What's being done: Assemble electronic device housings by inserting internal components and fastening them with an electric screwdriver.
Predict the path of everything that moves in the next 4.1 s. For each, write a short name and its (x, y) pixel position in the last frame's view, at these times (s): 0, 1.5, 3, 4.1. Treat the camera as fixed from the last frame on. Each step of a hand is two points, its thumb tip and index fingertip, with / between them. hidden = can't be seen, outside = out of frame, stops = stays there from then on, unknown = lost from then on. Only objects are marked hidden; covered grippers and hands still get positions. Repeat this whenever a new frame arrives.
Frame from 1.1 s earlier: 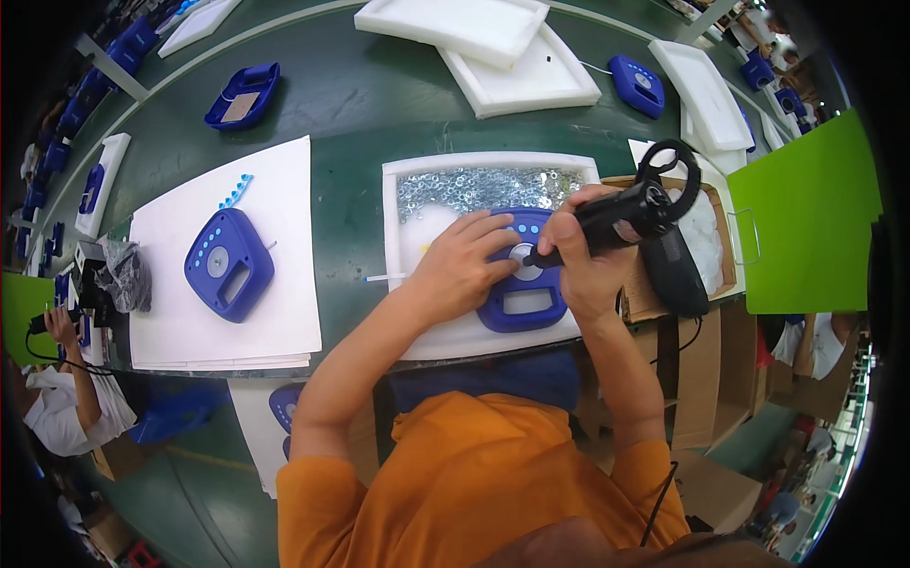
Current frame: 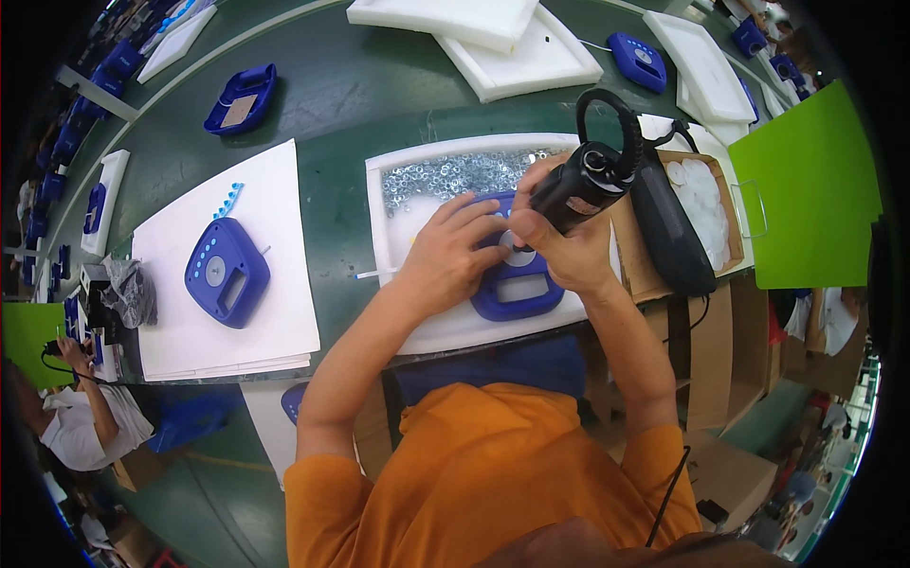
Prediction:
black electric screwdriver: (576, 192) (667, 218) (577, 193) (655, 185)
right hand: (506, 218)/(526, 180) (624, 201)/(636, 180) (510, 221)/(529, 194) (615, 196)/(618, 151)

